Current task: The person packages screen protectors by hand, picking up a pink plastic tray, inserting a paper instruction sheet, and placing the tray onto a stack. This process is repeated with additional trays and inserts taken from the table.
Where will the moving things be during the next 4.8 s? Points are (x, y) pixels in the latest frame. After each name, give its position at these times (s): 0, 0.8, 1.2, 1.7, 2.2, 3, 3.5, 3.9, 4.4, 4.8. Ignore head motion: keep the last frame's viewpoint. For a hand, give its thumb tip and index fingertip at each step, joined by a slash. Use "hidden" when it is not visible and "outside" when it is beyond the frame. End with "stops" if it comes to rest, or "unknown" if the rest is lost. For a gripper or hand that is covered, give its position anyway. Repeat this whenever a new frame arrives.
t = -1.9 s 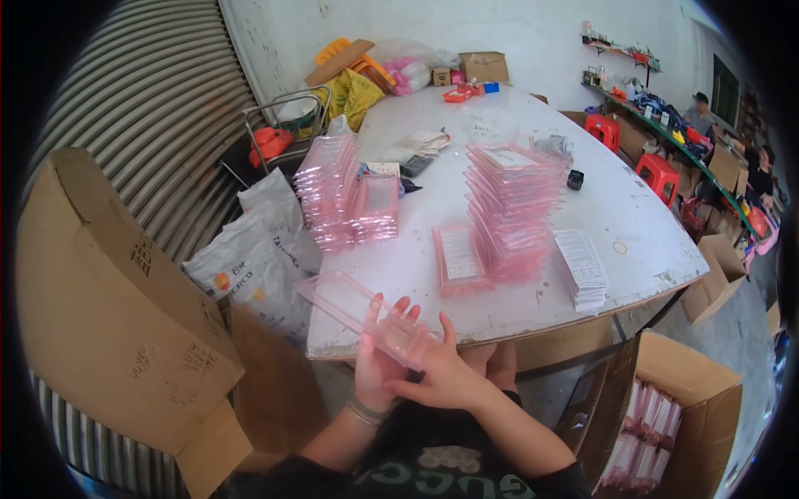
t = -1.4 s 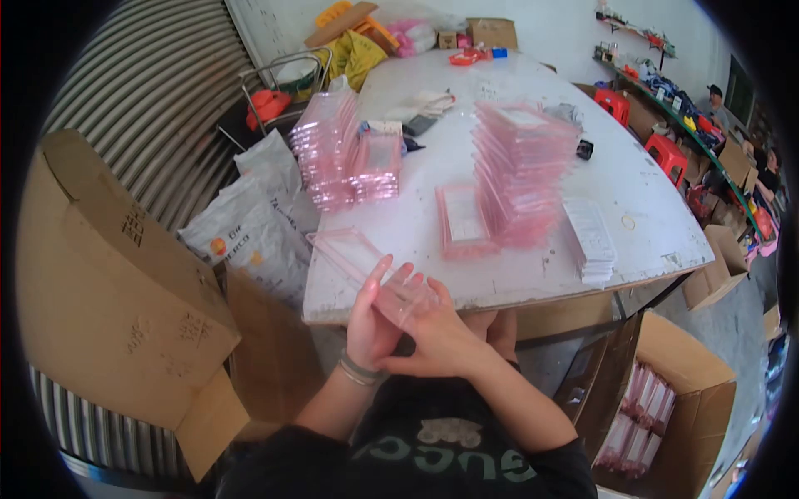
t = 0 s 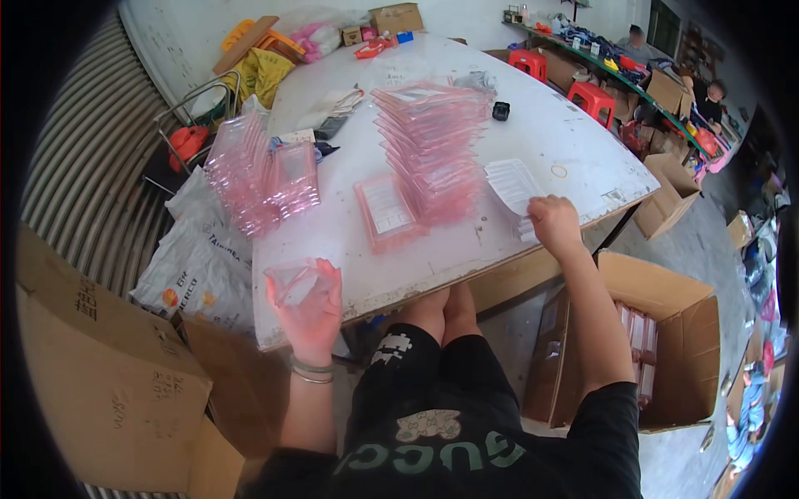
clear pink plastic sleeve: (300, 289) (294, 288) (280, 287) (288, 288) (304, 288) (349, 259) (385, 199) stops
white printed instruction sheet: (514, 187) (340, 320) (336, 324) (326, 323) (304, 288) (350, 259) (385, 198) stops
clear pink plastic sleeve: (293, 167) (293, 167) (293, 167) (293, 167) (293, 167) (293, 167) (293, 167) (293, 167) (293, 168) (280, 179)
left hand: (263, 279)/(313, 259) (253, 283)/(312, 261) (245, 289)/(300, 262) (252, 290)/(310, 259) (286, 299)/(333, 259) (332, 267)/(354, 258) (369, 196)/(373, 194) (369, 204)/(366, 201) (306, 179)/(293, 172) (293, 190)/(292, 172)
right hand: (534, 213)/(535, 216) (419, 334)/(401, 312) (418, 353)/(393, 325) (397, 351)/(374, 323) (366, 320)/(349, 298) (391, 309)/(368, 283) (480, 300)/(475, 282) (491, 308)/(490, 296) (494, 315)/(493, 303) (474, 322)/(472, 304)

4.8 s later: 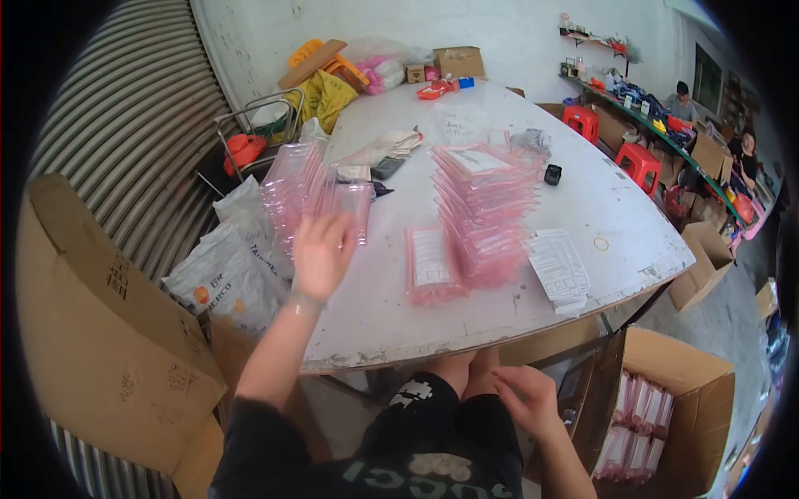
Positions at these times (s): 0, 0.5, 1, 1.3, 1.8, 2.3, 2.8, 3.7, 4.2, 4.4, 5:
clear pink plastic sleeve: (335, 218) (382, 318) (327, 313) (323, 324) (318, 333) (324, 347) (312, 336) (308, 329) (315, 315) (319, 316) (338, 318)
left hand: (346, 234)/(349, 216) (323, 370)/(305, 312) (280, 321)/(335, 288) (275, 324)/(327, 299) (284, 332)/(324, 308) (291, 343)/(320, 321) (287, 332)/(320, 308) (287, 349)/(324, 299) (278, 305)/(324, 291) (284, 302)/(331, 291) (301, 305)/(355, 295)
right hand: (497, 388)/(498, 371) (428, 344)/(423, 310) (376, 378)/(374, 352) (357, 381)/(347, 360) (349, 394)/(350, 356) (336, 431)/(340, 365) (340, 411)/(330, 354) (330, 410)/(322, 332) (358, 406)/(348, 375) (539, 304)/(538, 269) (565, 293)/(564, 293)

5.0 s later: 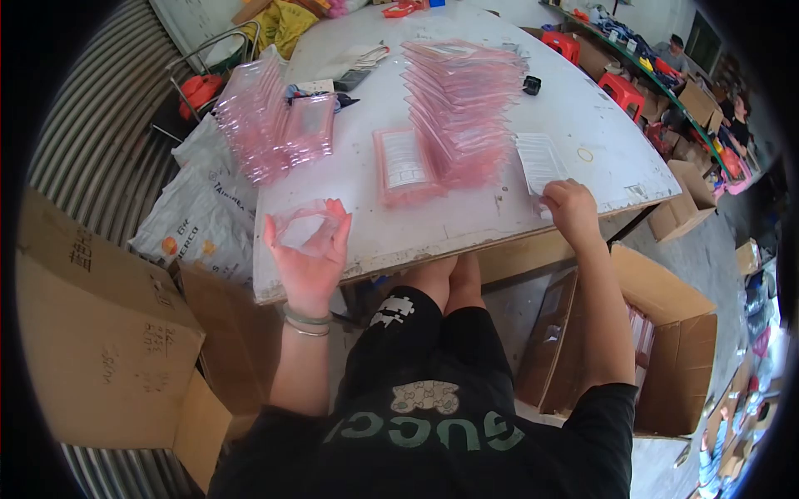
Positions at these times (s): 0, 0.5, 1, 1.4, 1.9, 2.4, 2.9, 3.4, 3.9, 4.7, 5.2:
clear pink plastic sleeve: (306, 231) (324, 229) (319, 225) (321, 230) (325, 230) (329, 229) (329, 232) (348, 222) (393, 157) stops
white printed instruction sheet: (541, 163) (360, 284) (345, 265) (328, 240) (320, 231) (326, 229) (328, 232) (347, 222) (391, 153) stops
clear pink plastic sleeve: (310, 120) (310, 120) (310, 120) (310, 120) (310, 120) (310, 120) (310, 120) (310, 120) (310, 120) (306, 150) (289, 237)
clear pink plastic sleeve: hidden hidden hidden hidden hidden hidden hidden hidden hidden (310, 133) (321, 185)
left hand: (262, 219)/(322, 200) (275, 216)/(332, 201) (275, 225)/(341, 201) (286, 237)/(337, 209) (301, 253)/(352, 212) (301, 260)/(346, 215) (301, 255)/(351, 213) (310, 235)/(372, 215) (309, 192)/(304, 179) (292, 193)/(295, 182) (309, 286)/(311, 270)
right hand: (553, 196)/(552, 196) (467, 296)/(467, 276) (409, 299)/(398, 273) (377, 276)/(365, 253) (367, 276)/(364, 253) (365, 289)/(364, 262) (369, 274)/(369, 255) (376, 280)/(352, 245) (395, 199)/(389, 170) (393, 301)/(389, 287) (340, 253)/(343, 217)

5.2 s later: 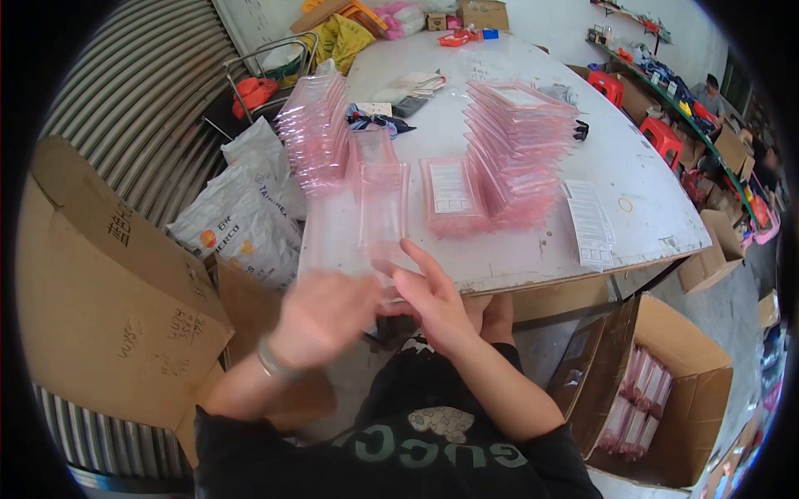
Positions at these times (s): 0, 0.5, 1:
clear pink plastic sleeve: (350, 256) (340, 293) (328, 271)
left hand: (364, 306)/(370, 292) (298, 287)/(362, 253) (286, 255)/(338, 237)
right hand: (398, 279)/(402, 245) (382, 288)/(379, 272) (369, 327)/(368, 300)

